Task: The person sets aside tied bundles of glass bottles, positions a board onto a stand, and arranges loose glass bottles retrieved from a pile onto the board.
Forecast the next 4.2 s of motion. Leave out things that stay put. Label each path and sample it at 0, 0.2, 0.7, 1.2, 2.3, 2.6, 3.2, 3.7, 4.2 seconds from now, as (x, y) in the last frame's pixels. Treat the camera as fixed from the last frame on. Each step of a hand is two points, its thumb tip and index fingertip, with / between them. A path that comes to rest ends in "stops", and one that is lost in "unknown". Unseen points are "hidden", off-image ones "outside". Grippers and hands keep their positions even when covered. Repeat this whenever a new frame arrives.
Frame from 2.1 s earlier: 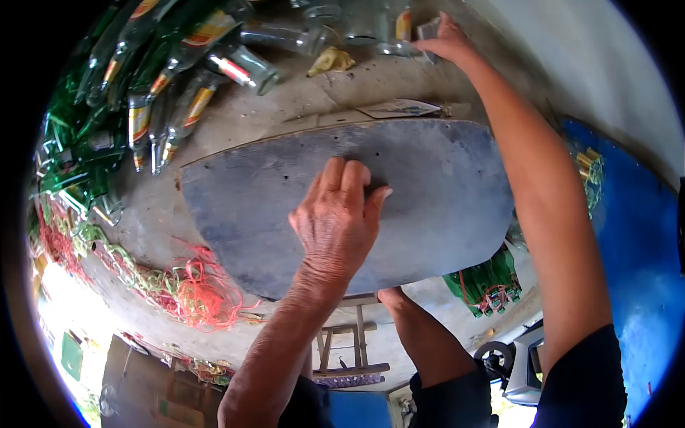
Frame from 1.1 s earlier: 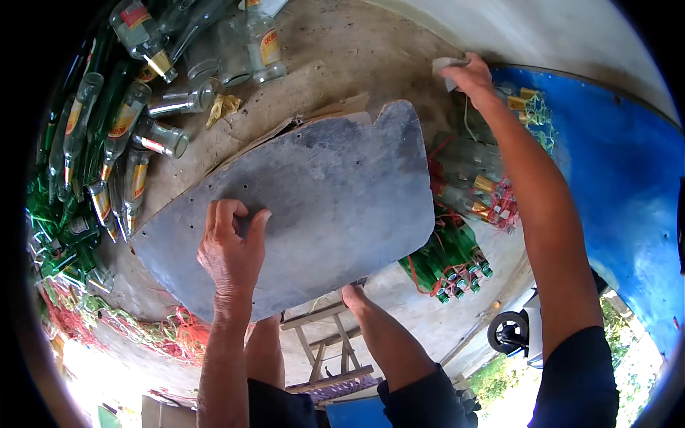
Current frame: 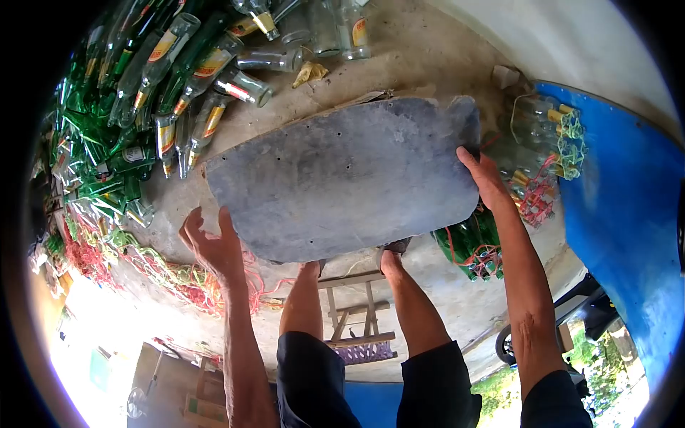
gray board: (345, 177) (348, 175) (362, 176) (369, 173) (373, 165) (376, 168) (379, 166) (346, 180) (336, 179)
left hand: (224, 209)/(204, 207) (323, 186)/(314, 179) (391, 138)/(382, 135) (392, 135)/(382, 133) (401, 138)/(390, 139) (399, 138)/(388, 141) (388, 136)/(384, 137) (230, 195)/(195, 193) (243, 213)/(238, 224)
right hand: (459, 150)/(456, 152) (475, 137)/(462, 141) (495, 86)/(517, 73) (491, 75)/(497, 66) (535, 213)/(541, 206) (550, 209)/(553, 203) (520, 297)/(517, 296) (470, 196)/(492, 185) (470, 151)/(472, 165)

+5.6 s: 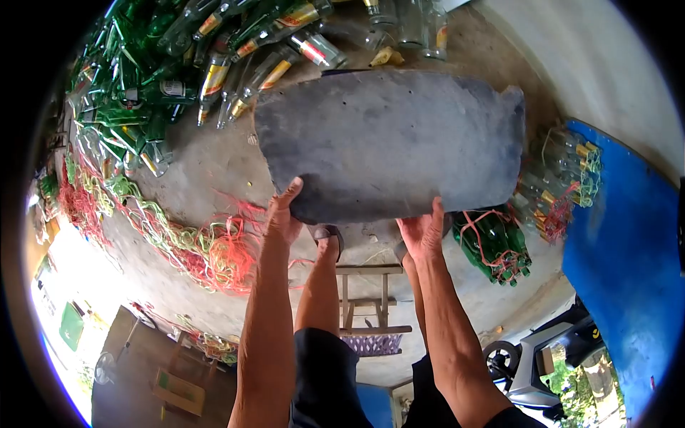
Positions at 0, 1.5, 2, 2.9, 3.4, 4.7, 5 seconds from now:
wooden folding stool with woven seat: (369, 310) (369, 310) (369, 310) (369, 310) (358, 305) (342, 293) (341, 291)
left hand: (297, 179)/(307, 178) (302, 287)/(302, 281) (284, 333)/(287, 324) (255, 308)/(257, 304) (296, 332)/(296, 314) (285, 300)/(285, 282) (295, 286)/(290, 263)
right hand: (437, 195)/(415, 182) (438, 279)/(438, 269) (456, 297)/(453, 301) (403, 315)/(408, 300) (382, 319)/(386, 305) (354, 322)/(358, 312) (357, 310)/(362, 304)

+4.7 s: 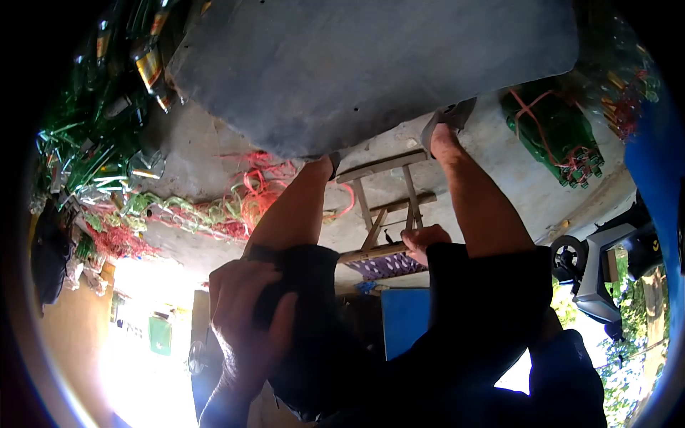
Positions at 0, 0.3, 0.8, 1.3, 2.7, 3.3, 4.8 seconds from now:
wooden folding stool with woven seat: (387, 217) (385, 215) (384, 188) (385, 181) stops
left hand: (286, 293)/(274, 276) (281, 285)/(264, 258) (277, 295)/(267, 295) (271, 364)/(247, 374) outside unknown
right hand: (407, 251)/(410, 238) (409, 234)/(414, 226) (465, 183)/(469, 184) (542, 285)/(530, 280) (525, 375)/(529, 374) (518, 401)/(521, 402) unknown

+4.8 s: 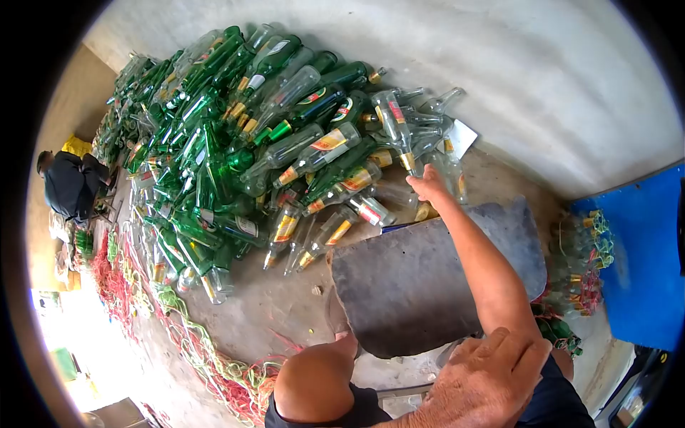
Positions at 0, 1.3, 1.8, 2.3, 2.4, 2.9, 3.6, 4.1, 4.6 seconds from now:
clear bottle with gold foil neck and red label: (394, 126) (454, 171) (455, 299) (437, 307) (434, 305) (447, 299) (480, 293) (476, 279) (457, 281)
left hand: (527, 381)/(541, 354) (515, 352)/(511, 340) (509, 377)/(513, 366) (484, 410)/(490, 405) (485, 408)/(491, 403) (489, 390)/(486, 385) (479, 304)/(490, 266) (474, 295)/(483, 262) (365, 254)/(344, 228)
right hand: (406, 176)/(423, 172) (529, 170)/(537, 193) (496, 295)/(513, 288) (475, 307)/(496, 305) (473, 302)/(494, 301) (465, 297)/(481, 281) (496, 300)/(489, 264) (491, 259)/(486, 234) (464, 311)/(451, 251)

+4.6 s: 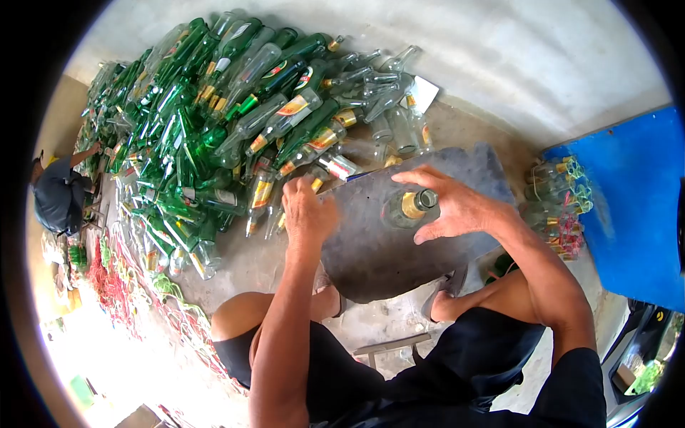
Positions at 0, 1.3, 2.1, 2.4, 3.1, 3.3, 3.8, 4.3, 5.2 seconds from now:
clear bottle with gold foil neck and red label: (408, 207) (407, 196) (411, 193) (418, 195) (411, 188) (403, 185) stops
left hand: (327, 197)/(306, 176) (322, 199)/(300, 192) (427, 200)/(423, 184) (429, 203)/(426, 188) (425, 194)/(420, 177) (419, 195)/(411, 172) (397, 214)/(400, 170) (359, 185)/(369, 163) (358, 185)/(367, 164)
right hand: (419, 236)/(398, 180) (403, 219)/(397, 182) (500, 204)/(508, 204) (502, 212)/(505, 214) (500, 220)/(504, 224) (499, 220)/(508, 221) (488, 157)/(497, 151) (398, 97)/(411, 89) (393, 83)/(397, 81)

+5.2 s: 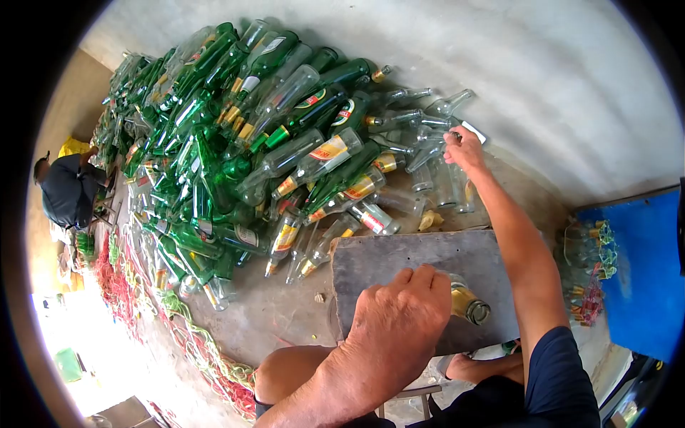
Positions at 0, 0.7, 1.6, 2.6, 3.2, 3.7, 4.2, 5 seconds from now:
plain clear glass bottle: (426, 138) (478, 156) (499, 312) (498, 313) (498, 308) (495, 300) stops
left hand: (421, 311)/(433, 283) (425, 313)/(429, 292) (465, 321)/(468, 294) (463, 320)/(470, 295) (471, 324)/(475, 296) (454, 329)/(467, 291) (446, 317)/(465, 274) (449, 311)/(468, 278)
right hand: (446, 135)/(448, 132) (513, 142)/(513, 142) (516, 314)/(527, 305) (514, 319)/(527, 313) (509, 332)/(524, 309) (524, 229)/(522, 224) (451, 177)/(446, 160) (433, 172)/(427, 163)

